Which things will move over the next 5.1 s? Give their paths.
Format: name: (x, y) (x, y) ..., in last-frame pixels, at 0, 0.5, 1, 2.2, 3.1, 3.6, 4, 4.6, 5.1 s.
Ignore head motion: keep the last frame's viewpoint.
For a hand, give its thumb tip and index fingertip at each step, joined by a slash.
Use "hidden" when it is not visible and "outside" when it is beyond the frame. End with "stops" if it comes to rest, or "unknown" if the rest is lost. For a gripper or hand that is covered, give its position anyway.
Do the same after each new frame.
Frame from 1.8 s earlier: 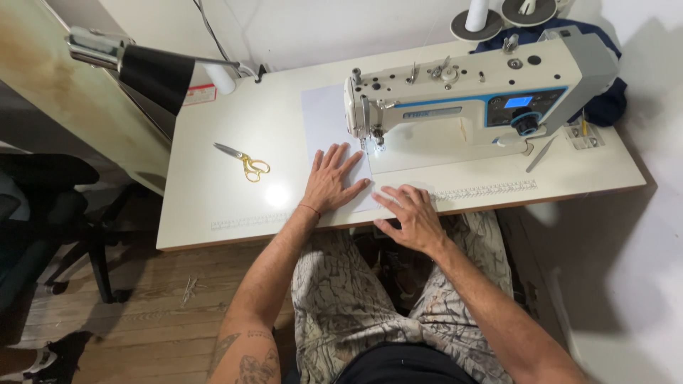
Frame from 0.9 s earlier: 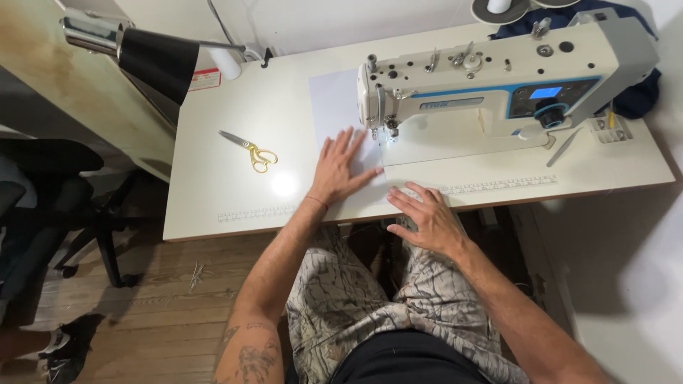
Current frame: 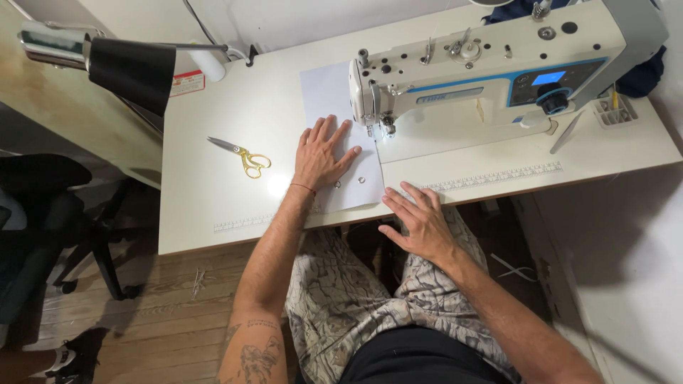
white fabric strip with eyelets: (340, 137) (340, 138) (343, 139) (342, 136) (341, 132) (341, 131) (341, 128) (340, 121) (341, 122)
left hand: (360, 149)/(348, 122) (363, 146)/(355, 124) (383, 170)/(366, 137) (380, 170)/(365, 134) (379, 167)/(363, 129) (379, 167)/(363, 129) (382, 160)/(365, 128) stops
right hand: (381, 230)/(383, 200) (376, 232)/(378, 195) (414, 198)/(426, 165) (490, 156)/(518, 125) (489, 153)/(518, 125) (485, 150)/(505, 136) (373, 230)/(377, 190) (367, 229)/(377, 185) (366, 226)/(377, 186)

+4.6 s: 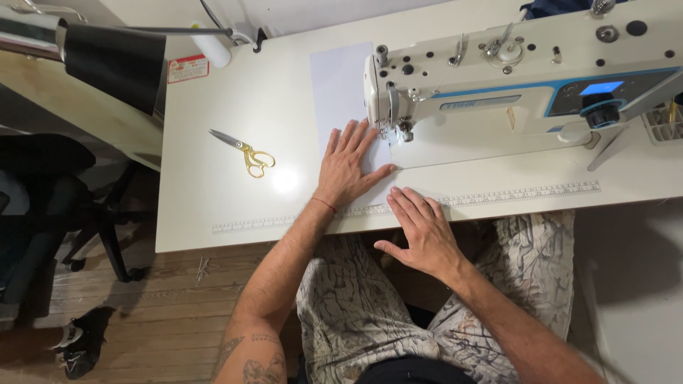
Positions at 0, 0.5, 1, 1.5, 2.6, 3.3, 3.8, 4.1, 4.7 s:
white fabric strip with eyelets: (351, 126) (353, 126) (350, 123) (346, 115) (343, 104) (340, 95) stops
left hand: (395, 166)/(377, 130) (393, 164)/(376, 129) (392, 163)/(374, 127) (390, 154)/(373, 119) (385, 159)/(377, 131) (384, 148)/(373, 123) (376, 144)/(371, 114) stops
right hand: (376, 244)/(389, 198) (374, 241)/(389, 197) (373, 236)/(388, 194) (368, 236)/(386, 188) (367, 223)/(385, 176) (367, 210)/(383, 165) (366, 203)/(382, 159) (379, 199)/(388, 159) (523, 165)/(560, 138)

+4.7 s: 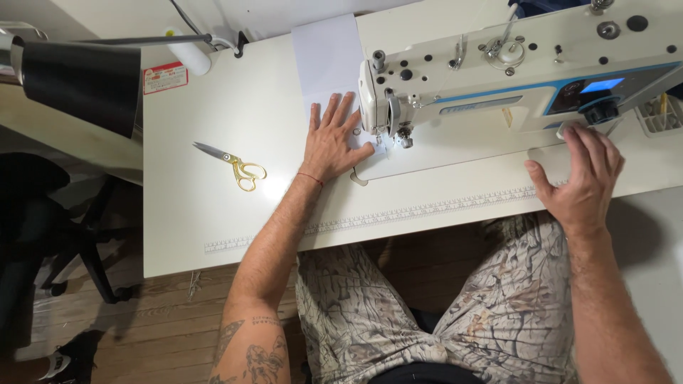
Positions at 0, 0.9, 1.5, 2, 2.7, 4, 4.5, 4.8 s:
left hand: (371, 147)/(362, 114) (371, 140)/(362, 101) (370, 138)/(363, 98) (375, 140)/(362, 94) stops
right hand: (528, 161)/(566, 131) (527, 164)/(563, 134) (543, 160)/(552, 146) (539, 165)/(580, 135) (541, 164)/(583, 135) (541, 162)/(553, 148) stops

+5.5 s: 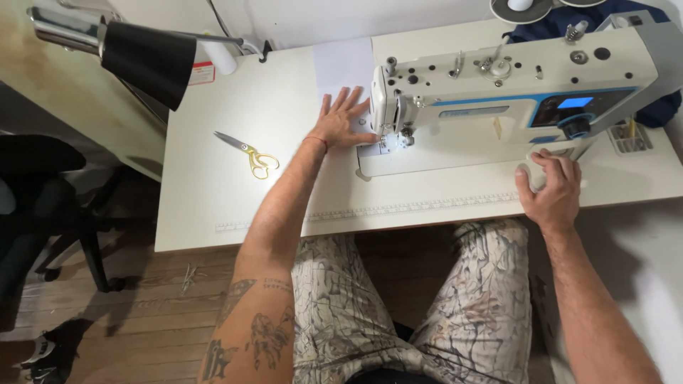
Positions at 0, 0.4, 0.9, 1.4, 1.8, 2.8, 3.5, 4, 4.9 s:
white fabric strip with eyelets: (348, 96) (349, 96) (350, 96) (350, 95) (348, 95) (351, 92) (343, 98) (318, 108) (302, 138)
left hand: (378, 139)/(370, 99) (377, 140)/(369, 100) (377, 140)/(369, 102) (378, 141)/(369, 102) (377, 141)/(369, 101) (369, 125)/(365, 101) (359, 126)/(357, 103) (347, 152)/(339, 126) (274, 156)/(259, 138)
right hand: (522, 170)/(533, 158) (524, 171)/(537, 152) (524, 169)/(548, 143) (529, 170)/(533, 154) (519, 170)/(551, 142) (533, 174)/(578, 146) (496, 233)/(517, 213) (439, 222)/(452, 199) (345, 230)/(353, 188)

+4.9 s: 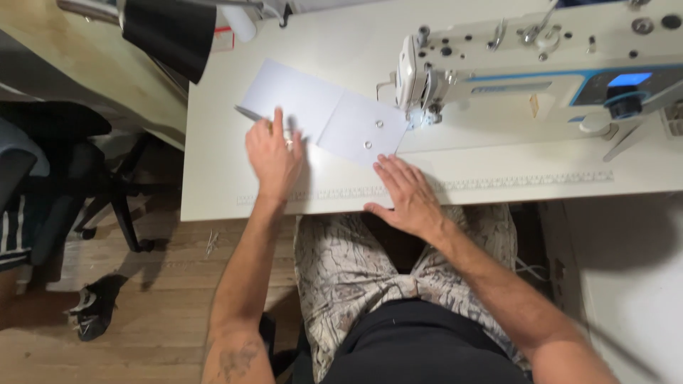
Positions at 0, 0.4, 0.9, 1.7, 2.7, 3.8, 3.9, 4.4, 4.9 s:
white fabric strip with eyelets: (326, 114) (323, 117) (323, 127) (322, 122) (327, 156) stops
gold-handled scissors: (269, 126) (230, 142) (209, 140) stops
left hand: (296, 131)/(281, 112) (237, 166)/(233, 150) (206, 165)/(204, 148) (359, 148)/(359, 117) (377, 169)/(358, 134) (410, 159)/(404, 124) (411, 158)/(404, 125) (405, 155)/(405, 125) (403, 153)/(404, 124)
right hand: (366, 208)/(375, 167) (365, 209)/(377, 172) (374, 220)/(384, 176) (364, 216)/(374, 175) (391, 210)/(399, 179) (416, 184)/(416, 167) (404, 195)/(410, 171) stops

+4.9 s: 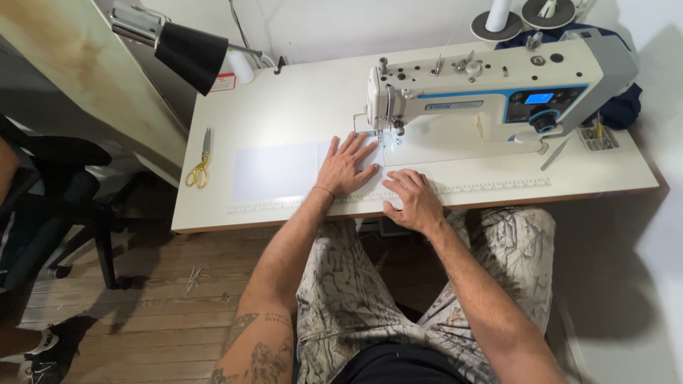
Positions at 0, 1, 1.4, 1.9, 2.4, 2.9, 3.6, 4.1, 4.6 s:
white fabric strip with eyelets: (309, 170) (312, 166) (312, 165) (314, 162) (312, 161) (312, 154) (312, 146) (312, 143) (312, 138)
left hand: (379, 166)/(379, 144) (382, 162)/(377, 139) (382, 159)/(377, 136) (386, 160)/(377, 132) (385, 157)/(375, 132) (385, 153)/(373, 128) (387, 151)/(375, 118) (377, 149)/(372, 129) (377, 146)/(370, 126)
right hand: (384, 203)/(384, 185) (386, 206)/(385, 185) (386, 202)/(387, 182) (386, 200)/(388, 177) (382, 197)/(387, 176) (379, 193)/(386, 170) (382, 187)/(385, 162) (383, 184)/(384, 159) (383, 180)/(383, 155)

